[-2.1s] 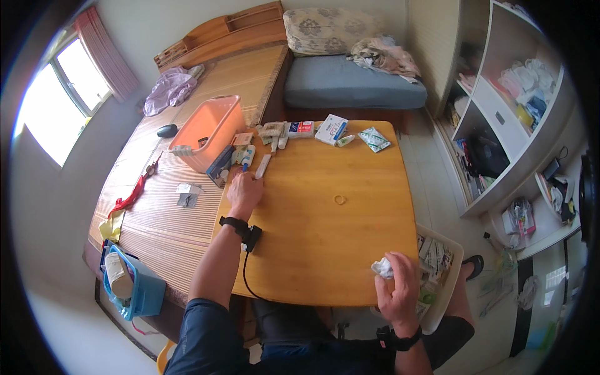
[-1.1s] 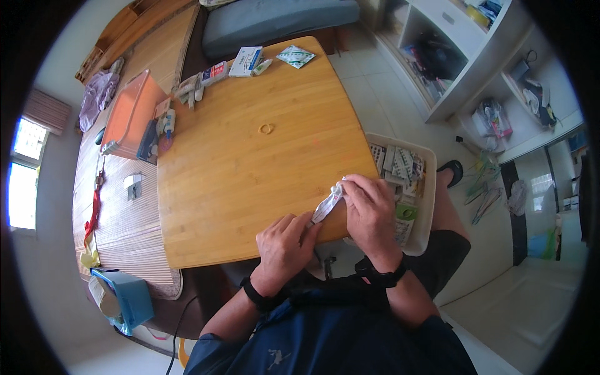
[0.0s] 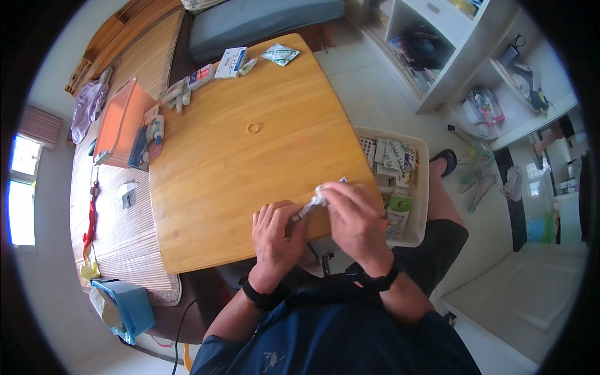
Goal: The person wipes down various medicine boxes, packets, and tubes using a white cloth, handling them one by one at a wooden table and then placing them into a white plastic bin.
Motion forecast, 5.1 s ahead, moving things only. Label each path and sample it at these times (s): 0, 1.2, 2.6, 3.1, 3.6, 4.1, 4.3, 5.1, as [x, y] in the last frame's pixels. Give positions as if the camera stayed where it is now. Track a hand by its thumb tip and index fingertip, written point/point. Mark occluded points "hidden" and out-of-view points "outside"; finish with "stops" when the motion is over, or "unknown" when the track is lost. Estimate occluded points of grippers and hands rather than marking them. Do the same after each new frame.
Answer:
crumpled white cloth: [321, 196] [334, 192] [327, 197] [328, 197] [360, 185] [332, 193] [295, 211] [320, 198]
white ointment tube: [313, 203] [320, 206] [318, 207] [317, 208] [327, 203] [314, 206] [315, 195] [308, 213]
right hand: [332, 201]/[326, 189] [351, 197]/[345, 185] [338, 205]/[330, 193] [345, 208]/[334, 195] [367, 191]/[366, 176] [347, 200]/[341, 185] [305, 225]/[297, 210] [333, 206]/[329, 194]

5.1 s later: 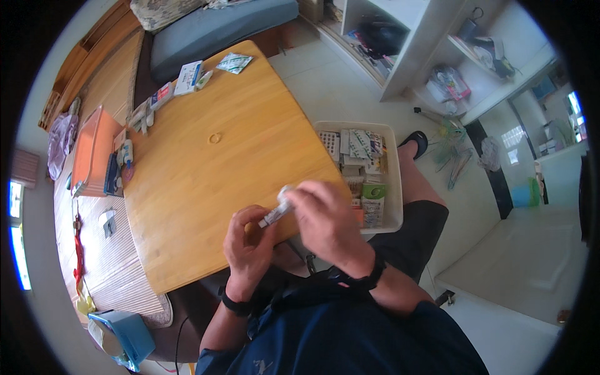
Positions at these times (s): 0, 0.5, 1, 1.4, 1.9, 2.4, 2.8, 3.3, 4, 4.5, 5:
crumpled white cloth: [286, 196] [292, 215] [298, 206] [299, 213] [298, 203] [287, 244] [331, 246] hidden hidden hidden hidden
white ointment tube: [277, 213] [280, 201] [296, 221] [295, 231] [300, 232] [280, 229] [293, 233] [380, 188] [383, 179] [385, 151] hidden
left hand: [271, 223]/[261, 210] [279, 208]/[263, 186] [307, 226]/[296, 205] [299, 233]/[300, 221] [295, 226]/[306, 216] [269, 209]/[289, 205] [281, 212]/[297, 212] [338, 226]/[343, 214] [303, 213]/[307, 208] [305, 217]/[309, 210] [316, 219]/[320, 213]
right hand: [300, 202]/[293, 190] [302, 213]/[296, 202] [306, 207]/[302, 193] [308, 215]/[306, 199] [309, 207]/[305, 196] [299, 250]/[296, 231] [327, 246]/[322, 236] [373, 215]/[368, 215] [381, 197]/[389, 205] [387, 167]/[390, 170] [390, 167]/[391, 169]

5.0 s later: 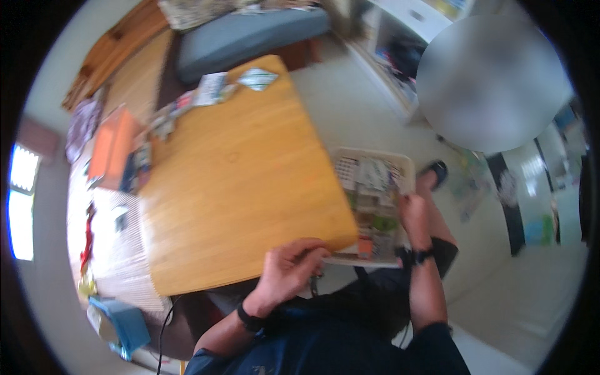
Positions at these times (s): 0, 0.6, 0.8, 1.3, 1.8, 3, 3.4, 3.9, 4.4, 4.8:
crumpled white cloth: hidden [340, 210] [295, 206] [290, 206] [280, 211] [259, 229] [268, 222] [267, 226] [286, 221] [277, 226]
white bottle with blue nozzle: [143, 155] [143, 155] [143, 155] [148, 158] [229, 206] [266, 217] [262, 228] [259, 230] [266, 229] [265, 233]
left hand: [317, 252]/[322, 245] [181, 192]/[178, 190] [152, 180]/[149, 179] [153, 170]/[150, 175] [220, 222]/[215, 215] [271, 237]/[262, 216] [273, 238]/[264, 219] [267, 238]/[258, 215] [274, 237]/[268, 214] [276, 238]/[271, 214]
right hand: [400, 198]/[402, 200] [337, 218]/[339, 202] [295, 218]/[297, 197] [295, 218]/[295, 201] [290, 219]/[289, 210] [268, 231]/[262, 218] [278, 225]/[266, 215] [272, 237]/[267, 228] [290, 223]/[289, 215] [286, 228]/[283, 221]

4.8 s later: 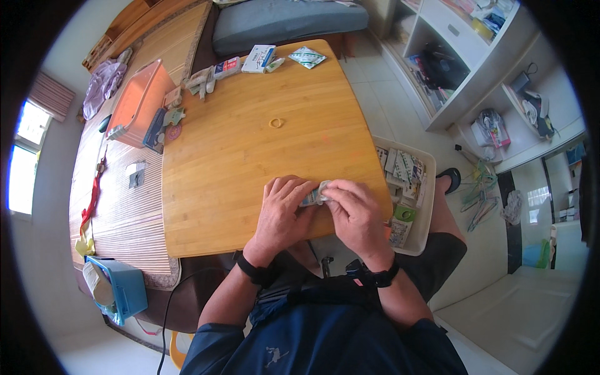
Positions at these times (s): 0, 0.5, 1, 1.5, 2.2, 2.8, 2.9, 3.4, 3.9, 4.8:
crumpled white cloth: [323, 192] [311, 196] [326, 188] [314, 214] [320, 225] [324, 220] [326, 221] [340, 215] [338, 207] [335, 218]
white bottle with blue nozzle: [313, 196] [311, 198] [313, 198] [317, 200] [326, 208] [328, 208] [328, 209] [332, 222] [331, 226] [334, 219]
left hand: [315, 207]/[317, 182] [310, 208]/[310, 178] [309, 210]/[306, 178] [304, 190]/[320, 181] [304, 191]/[329, 194] [308, 190]/[341, 197] [309, 190]/[340, 197] [318, 195]/[341, 199] [315, 195]/[337, 201] [317, 197]/[343, 206]
right hand: [331, 196]/[330, 188] [323, 203]/[319, 193] [326, 197]/[322, 188] [321, 217]/[321, 207] [326, 238]/[321, 218] [326, 236]/[329, 214] [330, 231]/[330, 215] [336, 223]/[340, 209] [337, 216]/[341, 195] [334, 235]/[336, 221]

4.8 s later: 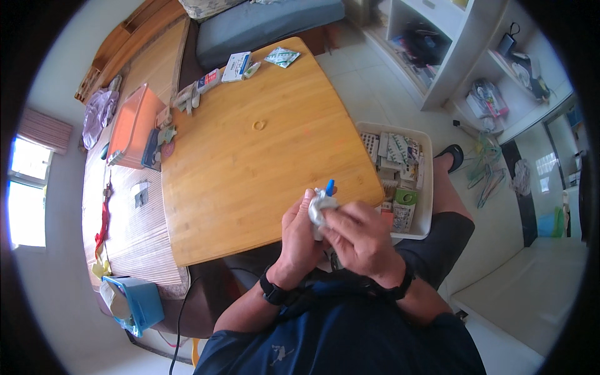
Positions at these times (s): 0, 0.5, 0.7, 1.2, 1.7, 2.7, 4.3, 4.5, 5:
crumpled white cloth: [322, 209] [320, 217] [320, 221] [326, 209] [334, 205] [318, 226] [320, 238] [332, 222] [326, 232]
right hand: [323, 227]/[322, 212] [321, 233]/[321, 216] [322, 233]/[323, 214] [319, 224]/[323, 208] [335, 218]/[330, 203] [325, 231]/[313, 217] [331, 236]/[321, 221] [336, 228]/[327, 211] [336, 230]/[326, 216]

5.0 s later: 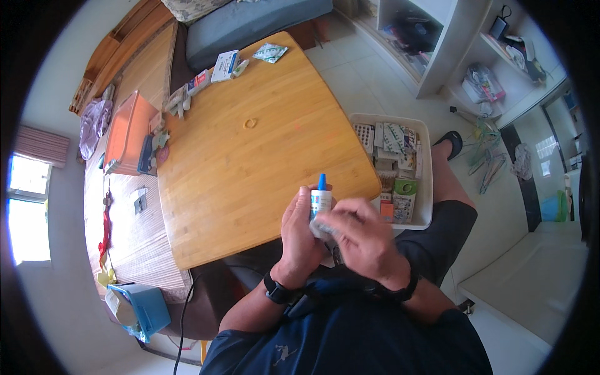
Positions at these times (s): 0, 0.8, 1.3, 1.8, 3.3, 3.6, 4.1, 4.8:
crumpled white cloth: [322, 228] [353, 199] [365, 197] [363, 196] [362, 208] [361, 206] [333, 217] [345, 203]
white bottle with blue nozzle: [321, 204] [336, 210] [336, 214] [337, 211] [337, 214] [341, 216] [318, 193] [319, 194]
left hand: [296, 188]/[324, 187] [343, 220]/[342, 192] [341, 219]/[335, 192] [335, 218]/[336, 196] [345, 225]/[336, 199] [348, 226]/[341, 198] [308, 186]/[321, 175] [295, 180]/[322, 179]
right hand: [332, 225]/[320, 212] [364, 208]/[350, 192] [364, 201]/[358, 188] [368, 198]/[361, 187] [367, 200]/[362, 187] [360, 200]/[359, 187] [340, 220]/[338, 206] [346, 209]/[342, 197]

